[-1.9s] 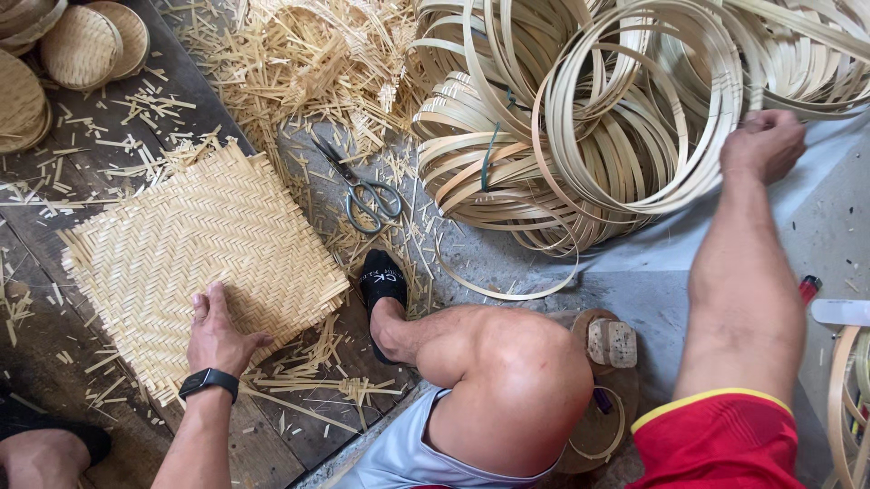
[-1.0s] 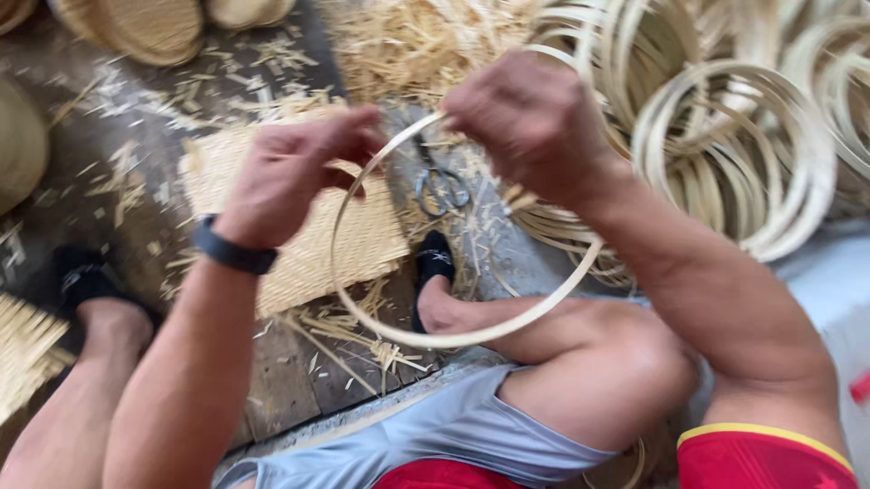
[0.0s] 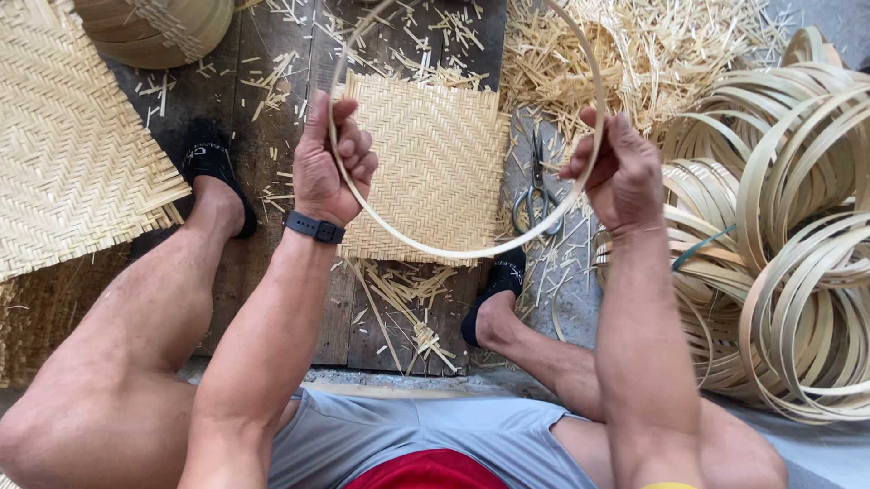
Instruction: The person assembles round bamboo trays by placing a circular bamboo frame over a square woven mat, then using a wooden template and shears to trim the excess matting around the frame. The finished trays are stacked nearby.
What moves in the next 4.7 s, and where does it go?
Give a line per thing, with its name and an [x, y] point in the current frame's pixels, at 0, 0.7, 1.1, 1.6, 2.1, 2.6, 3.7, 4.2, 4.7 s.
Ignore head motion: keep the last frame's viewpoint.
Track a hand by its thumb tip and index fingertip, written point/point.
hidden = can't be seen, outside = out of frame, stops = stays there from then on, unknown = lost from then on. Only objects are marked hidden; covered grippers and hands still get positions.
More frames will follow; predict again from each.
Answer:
circular bamboo hoop: [466, 115] [457, 116] [436, 92] [423, 141] [415, 177] [409, 182] [413, 183] stops
left hand: [313, 88]/[352, 105] [319, 70]/[332, 107] [289, 105]/[316, 135] [311, 141]/[320, 124] [336, 180]/[332, 166] [327, 184]/[325, 176] [337, 185]/[331, 183] unknown
right hand: [629, 111]/[586, 117] [606, 134]/[566, 147] [562, 155]/[539, 179] [522, 162]/[527, 149] [490, 197]/[495, 182] [485, 198]/[490, 184] [484, 199]/[486, 190] [373, 269]/[385, 208] [415, 165]/[422, 150]

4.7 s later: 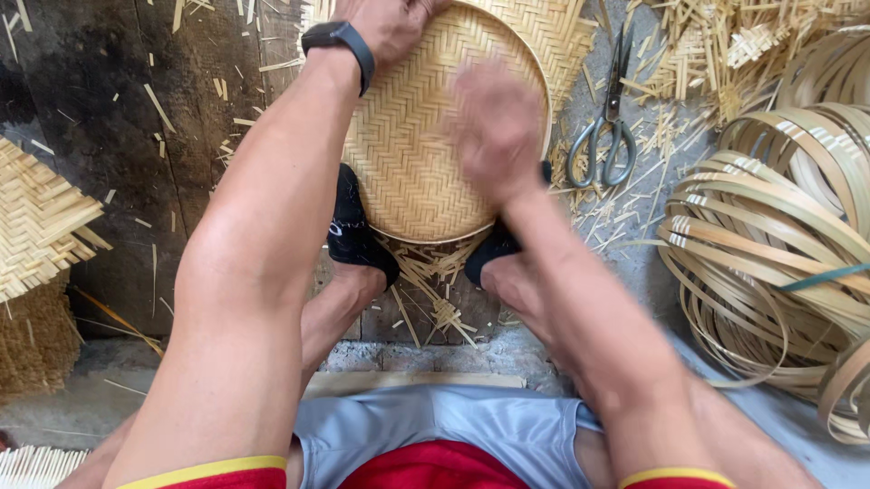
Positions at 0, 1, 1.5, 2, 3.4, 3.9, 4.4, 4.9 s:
woven bamboo mat (tray base): [435, 122] [429, 130] [428, 123] [428, 123] [445, 44] [439, 49] [465, 29] [468, 25]
circular bamboo hoop: [438, 120] [428, 131] [427, 122] [427, 122] [456, 151] [451, 158] [449, 137] [449, 136]
metal shears: [608, 120] [608, 120] [608, 120] [608, 120] [608, 120] [612, 121] [588, 170] [585, 135]
left hand: outside/[445, 2] outside/[372, 28] [265, 14]/[287, 43] [275, 55]/[295, 98] [423, 171]/[391, 112] [516, 136]/[434, 91] [513, 171]/[506, 105] [507, 176]/[504, 105]
right hand: [439, 108]/[449, 77] [521, 25]/[503, 70] [630, 28]/[608, 48] [572, 126]/[571, 133] [482, 146]/[497, 79] [581, 155]/[619, 139] [566, 184]/[593, 180] [575, 145]/[594, 142]

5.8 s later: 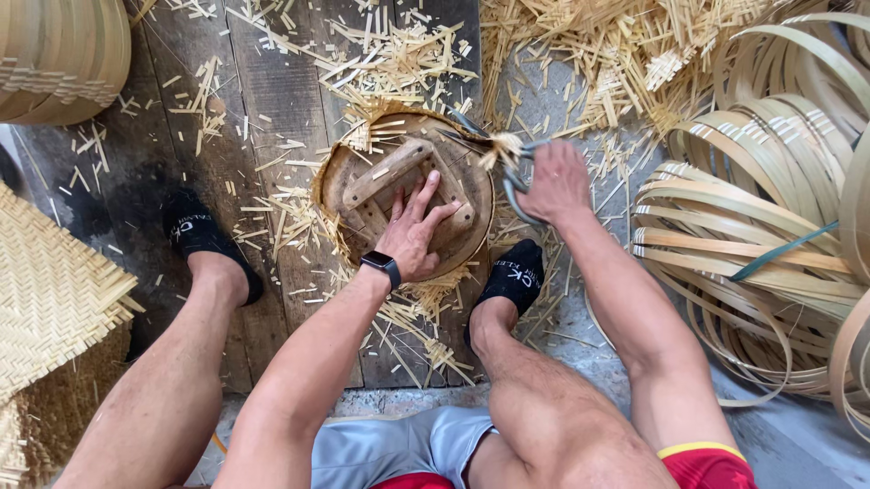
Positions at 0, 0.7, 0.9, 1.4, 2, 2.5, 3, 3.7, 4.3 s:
woven bamboo mat (tray base): [387, 115] [405, 115] [417, 123] [358, 142] [374, 137] [401, 133] [408, 131] [361, 137] [396, 131]
metal shears: [500, 152] [518, 167] [508, 165] [487, 157] [507, 156] [503, 165] [506, 158] [465, 157] [499, 174]
left hand: [430, 254]/[457, 205] [463, 239]/[428, 181] [463, 248]/[435, 190] [446, 268]/[439, 202] [420, 279]/[439, 218] [409, 282]/[429, 223] [448, 248]/[423, 184] [425, 276]/[441, 209] [453, 234]/[411, 190]
right hand: [513, 177]/[542, 163] [536, 173]/[554, 171] [517, 183]/[548, 167] [517, 177]/[533, 151] [525, 183]/[554, 156] [529, 175]/[543, 170] [533, 172]/[547, 158] [508, 175]/[523, 153] [516, 148]/[523, 148]

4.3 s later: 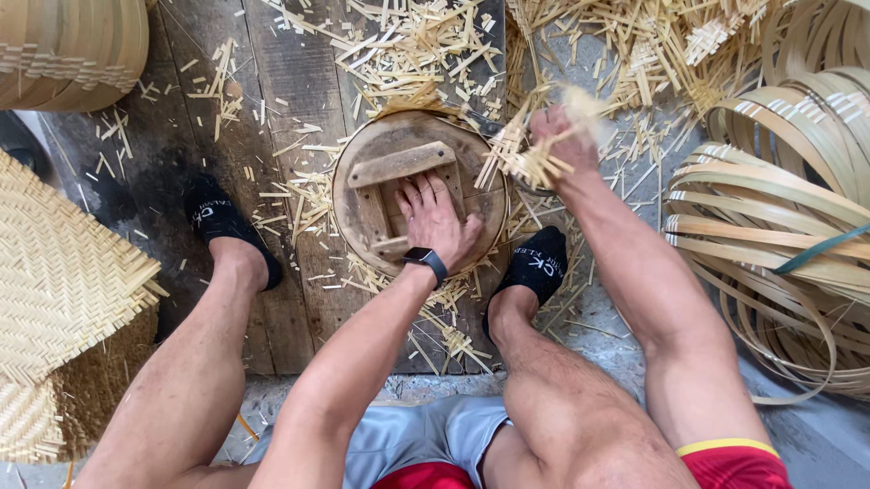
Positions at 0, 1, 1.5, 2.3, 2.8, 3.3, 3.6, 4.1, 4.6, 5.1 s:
woven bamboo mat (tray base): [415, 111] hidden hidden hidden hidden hidden hidden hidden [409, 116] [313, 113]
circular bamboo hoop: [420, 196] [424, 198] [425, 203] [420, 206] [424, 200] [436, 160] [436, 160] [435, 154] [418, 125] [313, 113]
round wooden template: [420, 196] [424, 198] [428, 206] [419, 206] [423, 200] [434, 160] [434, 160] [432, 154] [458, 137] [468, 179]
metal shears: [523, 156] [516, 137] [599, 105] stops
left hand: [474, 219]/[431, 174] [445, 260]/[453, 194] [441, 120]/[434, 122] [377, 116]/[351, 133] [355, 146]/[348, 150] [355, 195]/[360, 206] [399, 240]/[398, 242] [382, 224]/[391, 227] [369, 207]/[347, 154] [114, 73]/[190, 93]
right hand: [541, 128]/[549, 128] [535, 151]/[558, 142] [562, 168]/[583, 151] [502, 223]/[515, 218] [501, 221]/[510, 212] [519, 185]/[528, 174] [515, 201]/[521, 204] [427, 200]/[437, 159] [458, 184]/[458, 134] [502, 181]/[471, 178]

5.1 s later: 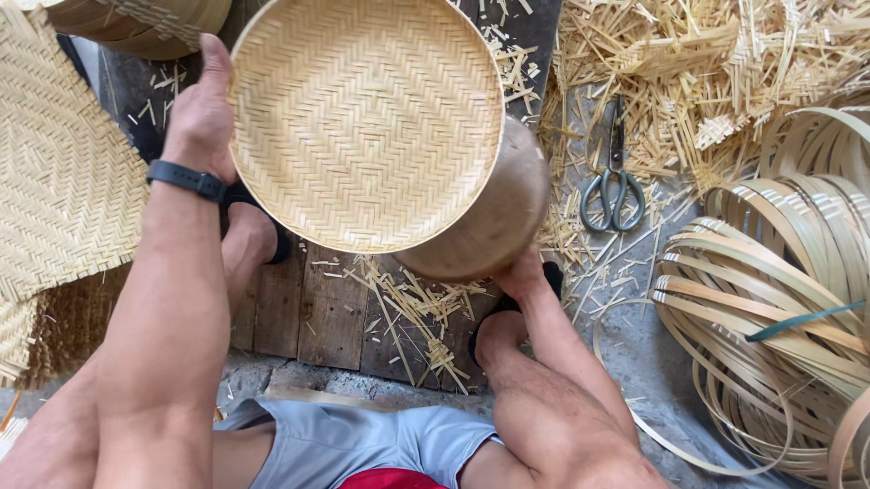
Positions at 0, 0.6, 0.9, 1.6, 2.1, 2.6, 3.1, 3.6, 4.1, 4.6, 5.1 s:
woven bamboo mat (tray base): [364, 120] [439, 175] [431, 163] outside outside outside outside hidden hidden hidden hidden
circular bamboo hoop: [364, 120] [433, 175] [431, 163] outside outside outside outside hidden hidden hidden hidden
round wooden template: [487, 211] hidden hidden [418, 159] stops
square diamond-weave bamboo mat: [57, 170] [57, 170] [57, 170] [57, 170] [57, 170] [57, 170] outside [450, 171] [437, 153] [427, 168] [421, 151]
left hand: [205, 43]/[259, 77] [434, 136]/[414, 113] [486, 262]/[492, 228] outside outside [163, 43]/outside [195, 218]/[181, 131] [413, 271]/[433, 235] [334, 146]/[331, 125] [331, 175]/[341, 169] [352, 135]/[340, 111]
right hand: [516, 219]/[487, 211] [516, 271]/[517, 268] [520, 264]/[521, 262] [526, 256]/[526, 253] [528, 259]/[529, 256] [526, 256]/[527, 253] [525, 247]/[526, 244] [584, 214]/[543, 206] [532, 177]/[535, 169] [544, 214]/[544, 182] [521, 223]/[522, 227]

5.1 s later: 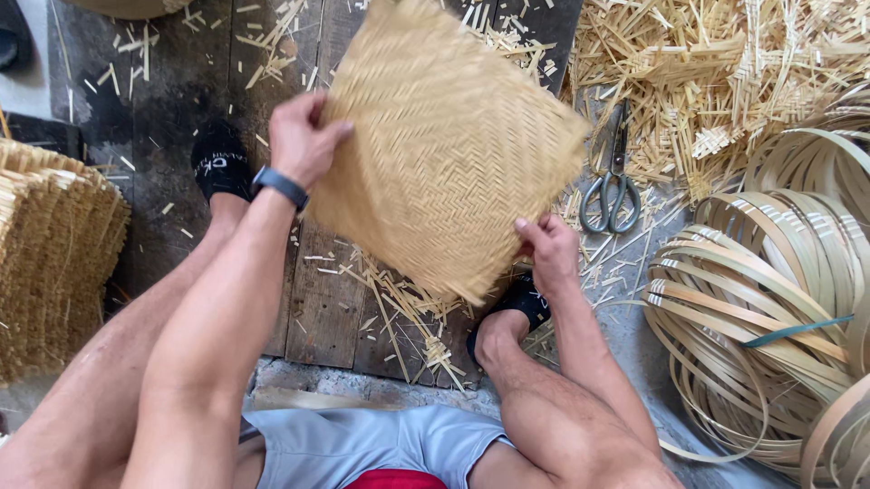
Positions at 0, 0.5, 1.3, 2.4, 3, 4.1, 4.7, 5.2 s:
square diamond-weave bamboo mat: [438, 149] [447, 168] [515, 201] [437, 151] [390, 139] [425, 186] stops
circular bamboo hoop: hidden hidden hidden hidden hidden [639, 399] [604, 470] [564, 286]
left hand: [353, 123]/[340, 95] [362, 167]/[350, 162] [483, 277]/[492, 266] [423, 258]/[420, 262] [390, 253]/[396, 255] [573, 251]/[526, 304] [535, 220]/[501, 314] [397, 162]/[458, 168]
right hand: [521, 222]/[521, 226] [539, 202]/[564, 182] [468, 247]/[466, 206] [436, 229]/[439, 179] [713, 395]/[738, 397] [733, 309]/[739, 280] [511, 327]/[604, 309] [810, 203]/[753, 162]

